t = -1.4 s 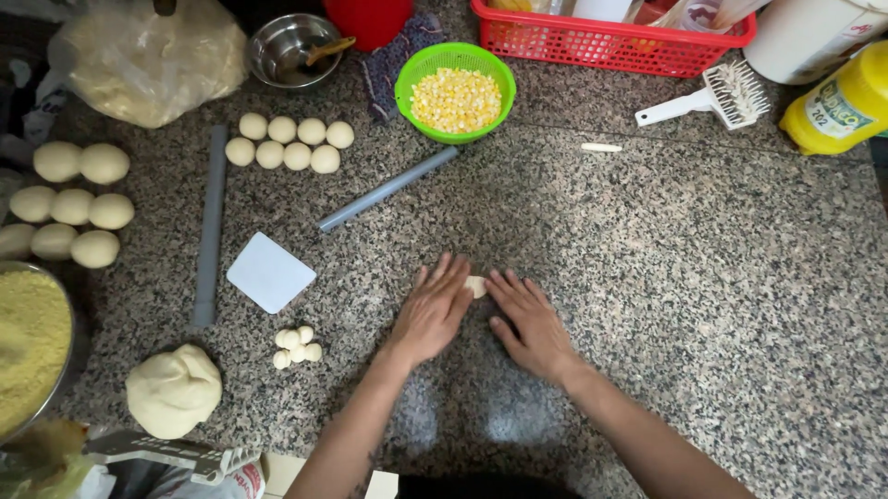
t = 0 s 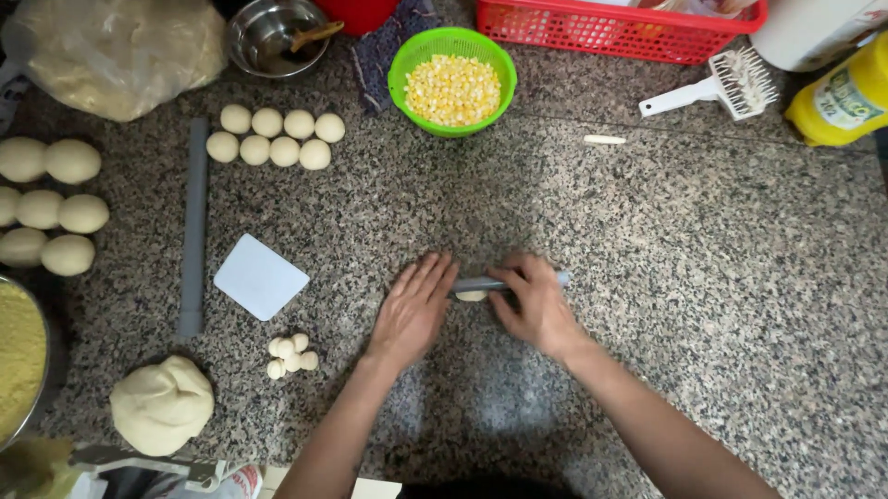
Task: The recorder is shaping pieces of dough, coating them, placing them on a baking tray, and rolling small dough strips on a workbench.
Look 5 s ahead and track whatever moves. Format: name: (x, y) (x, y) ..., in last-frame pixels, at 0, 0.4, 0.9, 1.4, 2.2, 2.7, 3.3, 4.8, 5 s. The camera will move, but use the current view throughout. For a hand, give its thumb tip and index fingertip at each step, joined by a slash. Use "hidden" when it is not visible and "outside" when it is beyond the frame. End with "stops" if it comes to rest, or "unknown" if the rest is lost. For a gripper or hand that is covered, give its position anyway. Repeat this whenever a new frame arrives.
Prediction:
short grey rolling pin: (486, 283) (474, 288) (480, 307) (478, 299) (468, 260) (415, 244) (387, 190) stops
small dough piece: (472, 292) (468, 297) (472, 296) (472, 288) (471, 292) (472, 302) (480, 295) (479, 313) (479, 313)
left hand: (430, 295)/(451, 262) (449, 250)/(440, 217) (458, 303)/(446, 267) (448, 312)/(446, 276) (442, 221)/(424, 189) (418, 271)/(437, 240) (470, 313)/(473, 284) (470, 343)/(471, 312) (470, 350)/(472, 317)
right hand: (494, 297)/(491, 274) (491, 247)/(504, 219) (501, 297)/(508, 263) (502, 304)/(508, 271) (482, 209)/(503, 170) (487, 295)/(487, 266) (485, 312)/(486, 285) (487, 345)/(486, 310) (488, 355)/(487, 317)

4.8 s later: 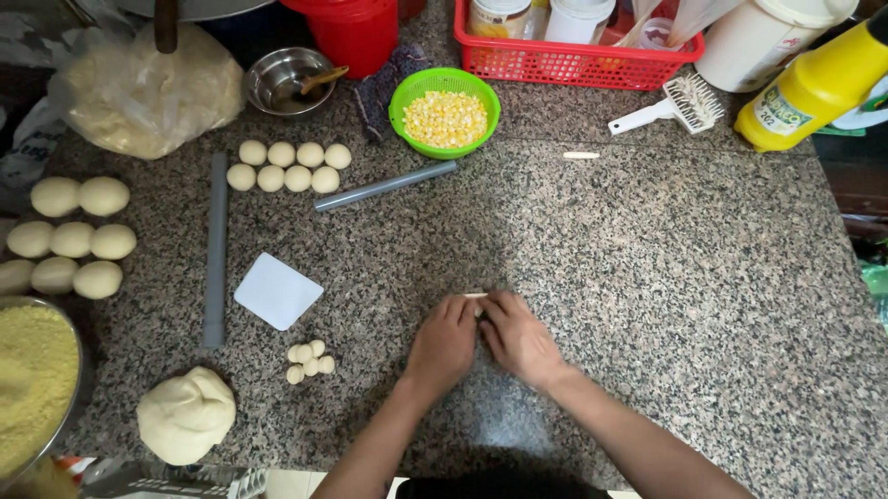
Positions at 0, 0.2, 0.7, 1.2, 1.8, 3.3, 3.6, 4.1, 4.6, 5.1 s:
small dough piece: (476, 299) (475, 300) (475, 306) (473, 307) (484, 321) (474, 304) (478, 330) (479, 310) (480, 299) (478, 309)
left hand: (469, 328)/(468, 301) (470, 333)/(469, 303) (471, 342)/(471, 310) (468, 341)/(468, 311) (468, 333)/(474, 316) (471, 316)/(467, 279) (491, 374)/(475, 333) (479, 342)/(470, 302) (470, 314)/(468, 280) (461, 315)/(459, 300)
right hand: (485, 327)/(481, 296) (486, 337)/(483, 303) (486, 343)/(483, 313) (489, 348)/(484, 316) (491, 332)/(489, 314) (485, 321)/(481, 282) (486, 384)/(480, 334) (487, 344)/(484, 302) (489, 325)/(485, 284) (493, 317)/(488, 292)

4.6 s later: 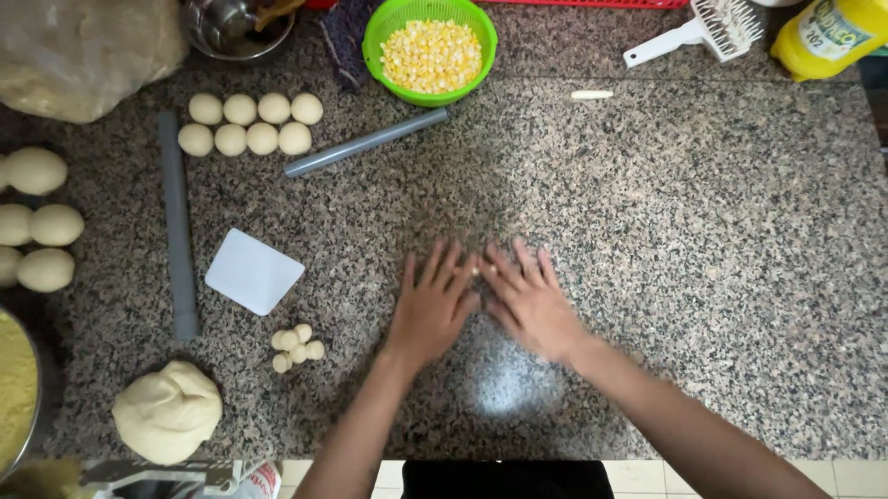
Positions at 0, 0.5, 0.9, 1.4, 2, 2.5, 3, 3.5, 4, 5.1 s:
small dough piece: (480, 270) (479, 281) (514, 243) (592, 123) (588, 98) stops
small dough piece: (280, 340) (280, 340) (280, 340) (280, 340) (280, 340) (280, 340) (280, 340) (285, 369) (255, 355) (513, 282)
left hand: (471, 291)/(466, 251) (460, 291)/(457, 274) (504, 245)/(505, 232) (584, 117)/(582, 109) (578, 95)/(576, 84) (531, 140)/(533, 128) (259, 344)/(257, 330) (272, 380)/(269, 364) (256, 374)/(252, 355) (514, 295)/(510, 280)
right hand: (492, 303)/(486, 257) (496, 293)/(489, 266) (546, 245)/(541, 236) (623, 119)/(621, 112) (618, 89)/(620, 78) (629, 122)/(632, 103) (455, 247)/(449, 228) (311, 378)/(290, 355) (292, 376)/(287, 355) (523, 281)/(512, 276)

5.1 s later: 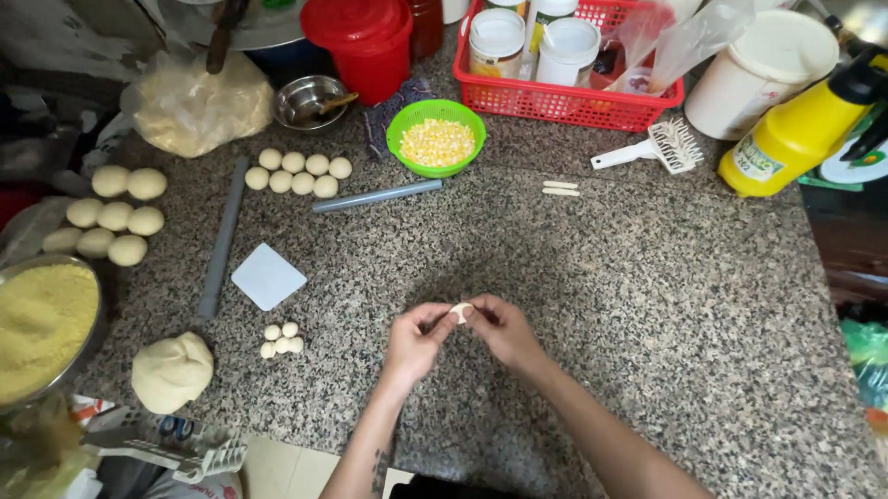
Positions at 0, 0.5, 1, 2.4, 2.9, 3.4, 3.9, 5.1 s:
short grey rolling pin: (377, 195) (377, 195) (377, 195) (377, 195) (407, 264) (452, 283) (450, 295) (452, 279)
small dough piece: (461, 312) (469, 289) (457, 287) (447, 289) (454, 284) (454, 281) (449, 282) (454, 287)
left hand: (454, 317)/(455, 307) (461, 288)/(463, 283) (451, 316)/(455, 286) (389, 214)/(383, 191) (379, 271)/(391, 252) (439, 279)/(441, 258) (438, 270)/(432, 241) (440, 244)/(434, 218)
right hand: (467, 310)/(462, 308) (481, 290)/(480, 274) (461, 317)/(460, 285) (453, 317)/(449, 282) (461, 301)/(462, 271) (470, 274)/(468, 260) (464, 264)/(476, 238) (464, 242)/(477, 214)

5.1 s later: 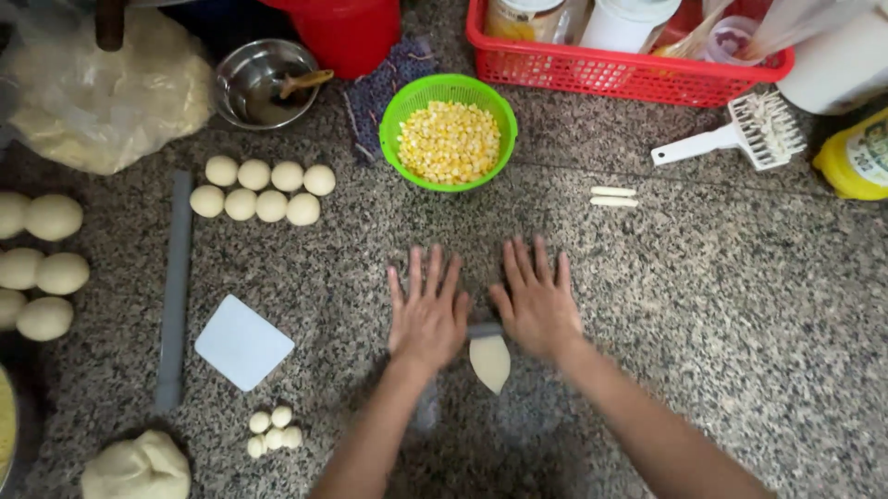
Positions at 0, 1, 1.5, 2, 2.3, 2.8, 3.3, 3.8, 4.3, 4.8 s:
short grey rolling pin: (480, 330) (434, 312) stops
small dough piece: (490, 360) (497, 371) (502, 387) (502, 394) (496, 382) (496, 388) (497, 392) (497, 399) (497, 410) (509, 429)
left hand: (465, 297)/(453, 256) (486, 386)/(483, 342) (482, 397)/(482, 362) (488, 408)/(485, 372) (495, 421)/(489, 381) (490, 428)/(488, 387) (489, 435)/(488, 392) (492, 441)/(489, 399) (482, 441)/(486, 410) (483, 431)/(491, 409)
right hand: (496, 289)/(509, 246) (503, 385)/(497, 348) (508, 399)/(499, 363) (510, 413)/(502, 377) (511, 423)/(504, 386) (510, 427)/(505, 392) (511, 436)/(504, 399) (513, 443)/(505, 405) (516, 449)/(510, 412) (516, 435)/(511, 409)

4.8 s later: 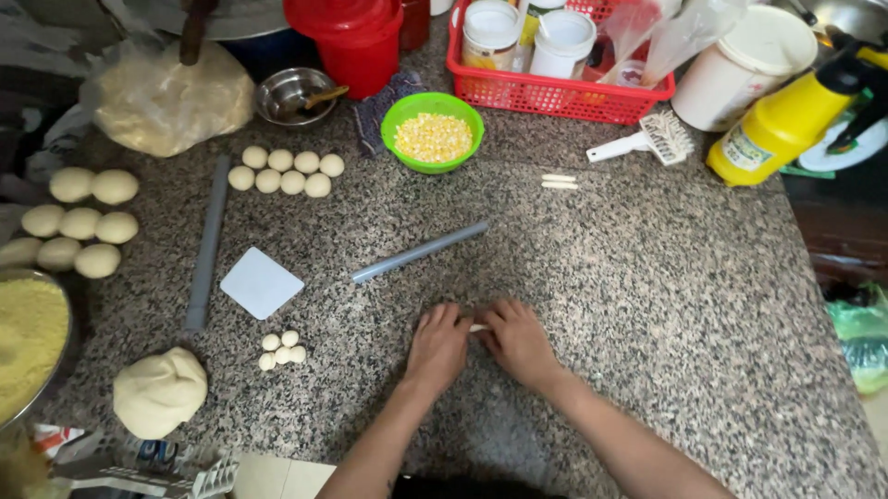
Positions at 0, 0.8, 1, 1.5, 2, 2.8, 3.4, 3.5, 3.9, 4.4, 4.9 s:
small dough piece: (479, 327) (476, 295) (469, 327) (476, 324) (472, 296) (466, 316) (472, 324) (476, 323) (515, 287) (563, 190) (559, 185)
left hand: (458, 335)/(466, 320) (476, 305)/(470, 270) (475, 365)/(474, 324) (469, 351)/(470, 317) (472, 306)/(465, 276) (456, 335)/(457, 301) (458, 330)/(459, 317) (461, 327)/(462, 317) (502, 287)/(505, 278) (552, 192)/(550, 187) (545, 189)/(544, 185)
right hand: (484, 334)/(480, 314) (481, 317)/(487, 281) (477, 362)/(482, 321) (487, 353)/(486, 315) (473, 314)/(476, 278) (478, 349)/(481, 303) (487, 334)/(484, 314) (491, 333)/(489, 316) (534, 292)/(532, 283) (579, 195)/(580, 190) (574, 187)/(576, 182)

